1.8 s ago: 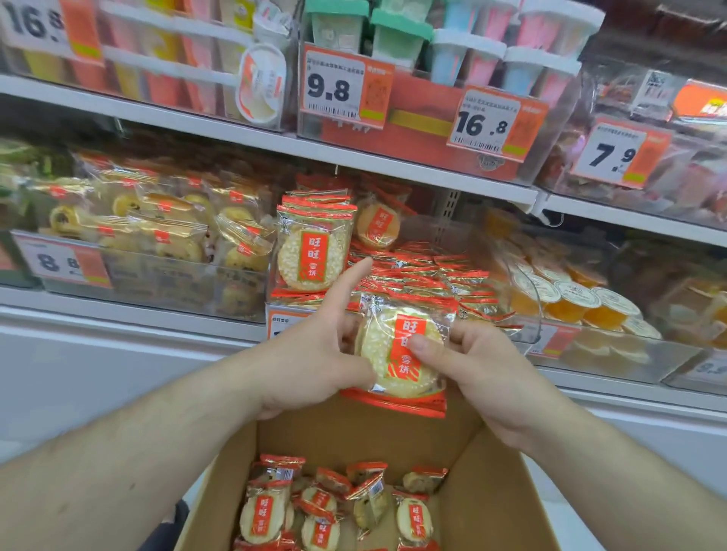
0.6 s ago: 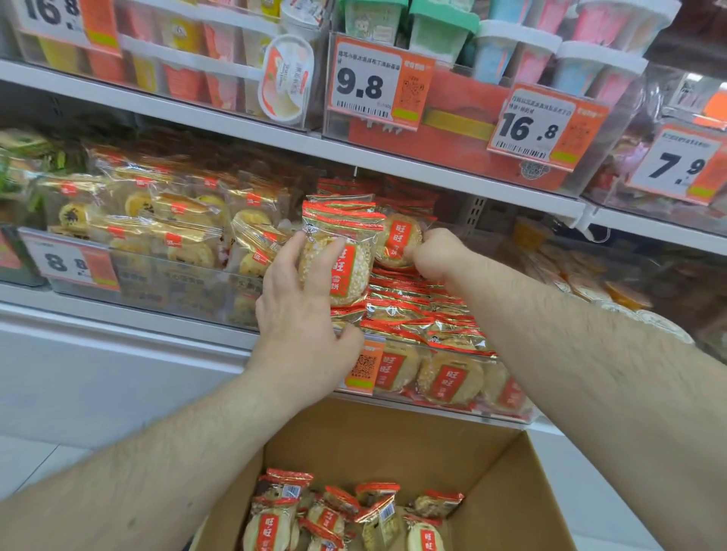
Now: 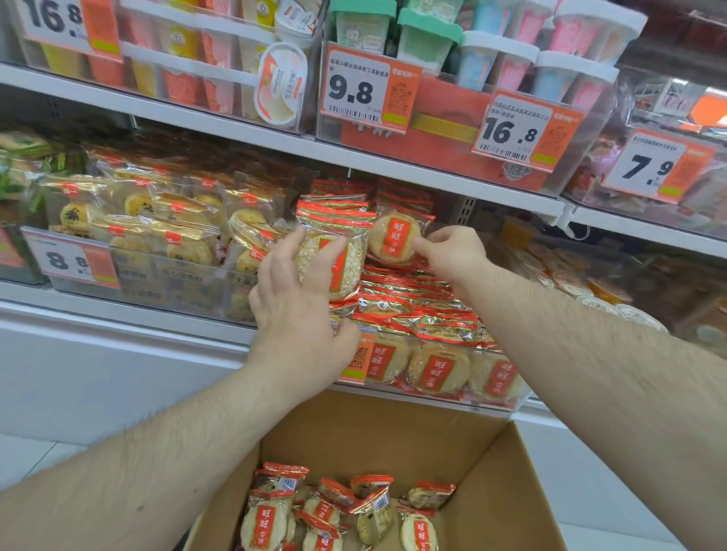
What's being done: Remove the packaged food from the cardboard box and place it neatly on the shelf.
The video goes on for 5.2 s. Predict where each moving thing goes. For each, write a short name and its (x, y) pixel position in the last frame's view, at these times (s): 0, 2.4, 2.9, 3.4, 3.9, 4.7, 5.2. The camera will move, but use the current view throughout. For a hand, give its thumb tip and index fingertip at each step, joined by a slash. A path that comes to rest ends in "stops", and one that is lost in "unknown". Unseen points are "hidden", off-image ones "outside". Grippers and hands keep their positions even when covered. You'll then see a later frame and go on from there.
red-trimmed rice cracker packet: hidden outside outside (334, 546) (372, 499) hidden hidden
red-trimmed rice cracker packet: hidden outside outside outside (432, 510) (441, 329) (403, 245)
left hand: (349, 318)/(342, 234) outside/(374, 494) unknown
right hand: (414, 236)/(422, 239) outside outside outside (444, 521)/(440, 505) (443, 339)/(446, 335) (401, 247)/(418, 241)

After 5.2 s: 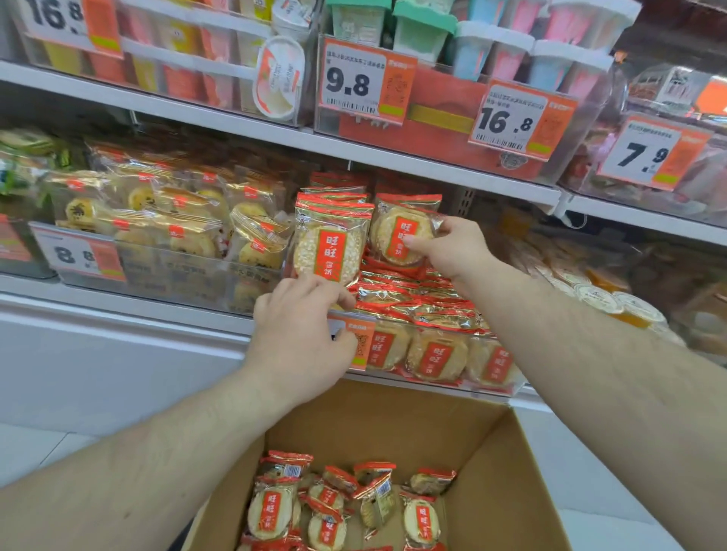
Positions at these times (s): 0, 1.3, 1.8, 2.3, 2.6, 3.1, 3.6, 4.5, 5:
red-trimmed rice cracker packet: (402, 235) (388, 246) stops
red-trimmed rice cracker packet: hidden hidden outside outside (336, 544) (322, 527) (325, 475) (408, 426) (422, 417)
red-trimmed rice cracker packet: hidden hidden hidden outside outside outside (411, 488) (407, 487) hidden
left hand: (346, 322)/(354, 299) (363, 456)/(373, 455) unknown
right hand: (400, 237)/(417, 231) (389, 424)/(390, 431) outside outside outside outside (427, 511)/(427, 483) (434, 451)/(449, 373) (441, 408)/(417, 387)

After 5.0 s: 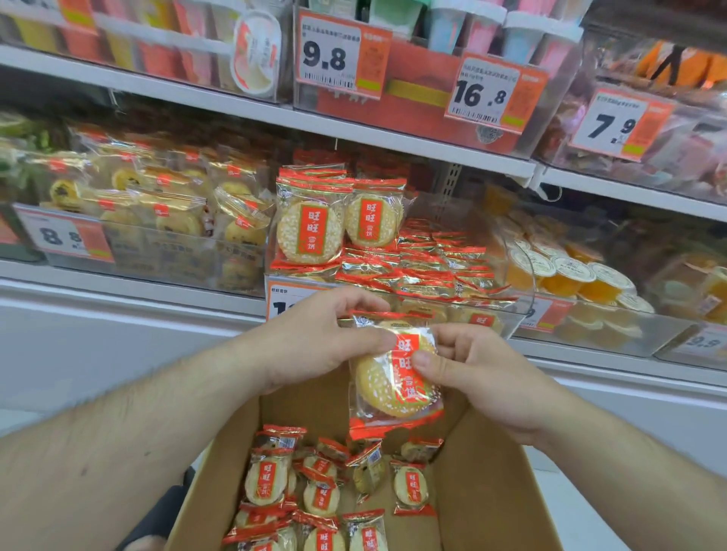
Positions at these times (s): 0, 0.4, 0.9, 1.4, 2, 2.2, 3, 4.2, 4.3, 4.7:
red-trimmed rice cracker packet: (398, 373) (401, 216) (378, 228) (379, 225) (373, 219) stops
red-trimmed rice cracker packet: outside outside outside outside outside outside (328, 521) (305, 460) (313, 449) (346, 436)
red-trimmed rice cracker packet: (368, 537) (368, 537) (368, 537) (368, 537) (368, 537) (368, 537) (368, 537) outside (391, 538) (440, 463)
left hand: (405, 338)/(399, 310) (305, 264)/(288, 229) (315, 279)/(291, 234) (310, 278)/(293, 232) (331, 458)/(348, 439) unknown
right hand: (414, 363)/(395, 348) (402, 212)/(409, 205) (379, 221)/(397, 243) (382, 236)/(414, 228) (365, 475)/(360, 478) outside (359, 520)/(345, 504) (381, 544)/(383, 518) (392, 518)/(394, 509) (444, 436)/(431, 433)

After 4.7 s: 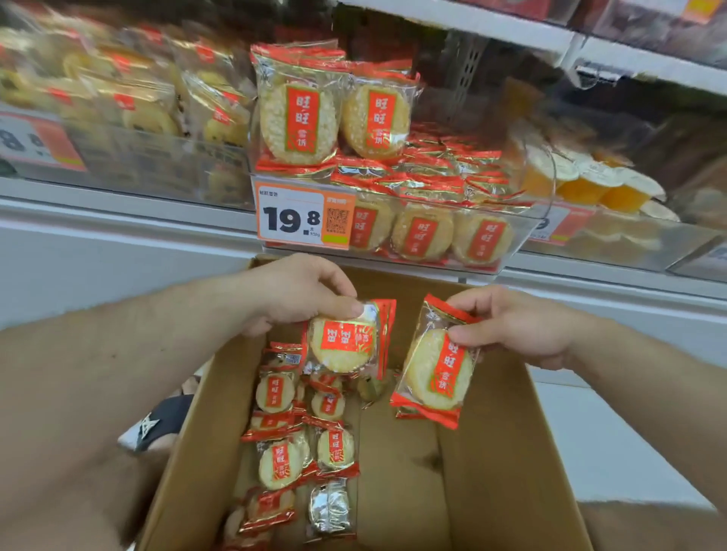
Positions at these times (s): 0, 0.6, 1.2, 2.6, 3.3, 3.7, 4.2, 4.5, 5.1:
red-trimmed rice cracker packet: (345, 339) (409, 243) (411, 261) hidden hidden hidden hidden hidden hidden
red-trimmed rice cracker packet: (441, 366) (440, 300) (441, 284) (475, 102) (430, 95) (421, 98) (428, 99) stops
left hand: (363, 316)/(354, 305) (377, 204)/(393, 240) (410, 234)/(426, 249) (423, 168)/(419, 142) (406, 183)/(402, 173) (406, 184)/(402, 175) (413, 180)/(412, 150) (406, 274)/(415, 259) (342, 354)/(350, 347)
right hand: (446, 340)/(432, 338) (454, 280)/(426, 269) (444, 245)/(445, 246) (466, 105)/(477, 118) (443, 98)/(442, 103) (437, 115)/(435, 118) (441, 112)/(452, 105) (437, 233)/(438, 241) (364, 345)/(383, 378)

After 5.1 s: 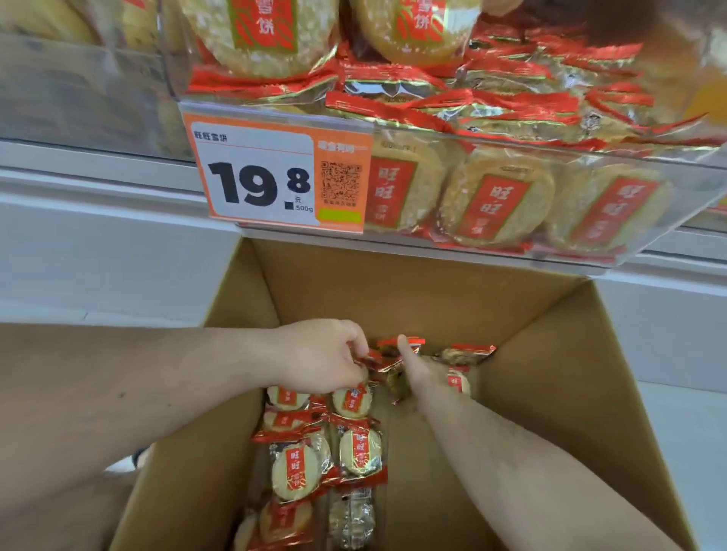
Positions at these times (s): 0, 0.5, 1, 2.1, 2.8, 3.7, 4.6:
red-trimmed rice cracker packet: (398, 381) (425, 392) (361, 370) (357, 362) (458, 356) outside outside
red-trimmed rice cracker packet: (466, 354) (466, 354) (466, 354) (470, 361) (472, 405) hidden hidden
left hand: (362, 369)/(373, 355) (354, 370)/(360, 351) (360, 372)/(360, 307) (350, 360)/(373, 317) (455, 354)/(431, 274) (475, 141)/(517, 4) (439, 146)/(439, 134)
right hand: (395, 335)/(417, 370) (432, 395)/(439, 381) (399, 372)/(385, 374) (478, 408)/(480, 405) (455, 405)/(527, 395) (722, 81)/(705, 74) outside

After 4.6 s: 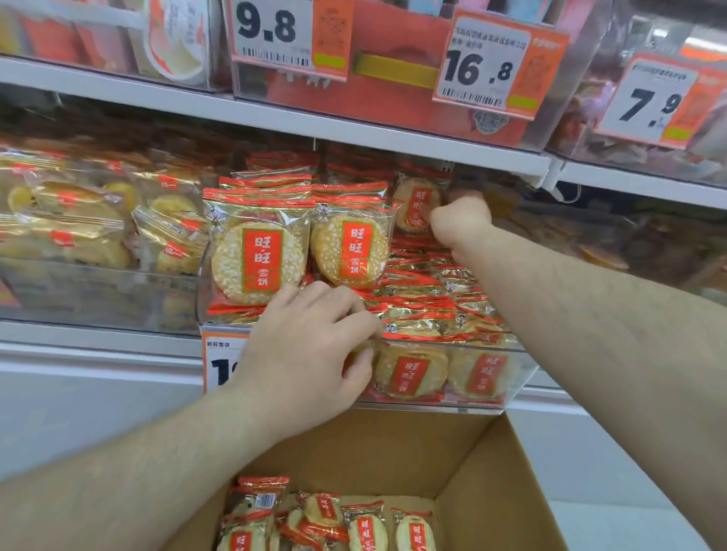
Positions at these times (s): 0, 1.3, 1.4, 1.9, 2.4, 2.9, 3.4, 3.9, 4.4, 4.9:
red-trimmed rice cracker packet: (416, 535) (416, 535) (416, 535) (413, 535) (378, 514) (280, 521) (285, 528) (295, 539) (294, 523) (301, 546)
red-trimmed rice cracker packet: (367, 533) (367, 533) (367, 533) (367, 533) (367, 532) (367, 530) (362, 542) (363, 547) outside outside
left hand: (368, 344)/(368, 333) (387, 487)/(387, 482) (358, 510)/(374, 497) (319, 532)/(337, 512) (325, 530)/(327, 463) (273, 520)/(302, 440) (271, 526)/(312, 481) (280, 539)/(320, 486) (277, 530)/(320, 472) outside/(326, 494)
right hand: (431, 210)/(434, 207) (408, 459)/(409, 464) (397, 495)/(400, 496) outside/(433, 539) outside/(367, 548) (370, 528)/(383, 530) outside outside outside outside

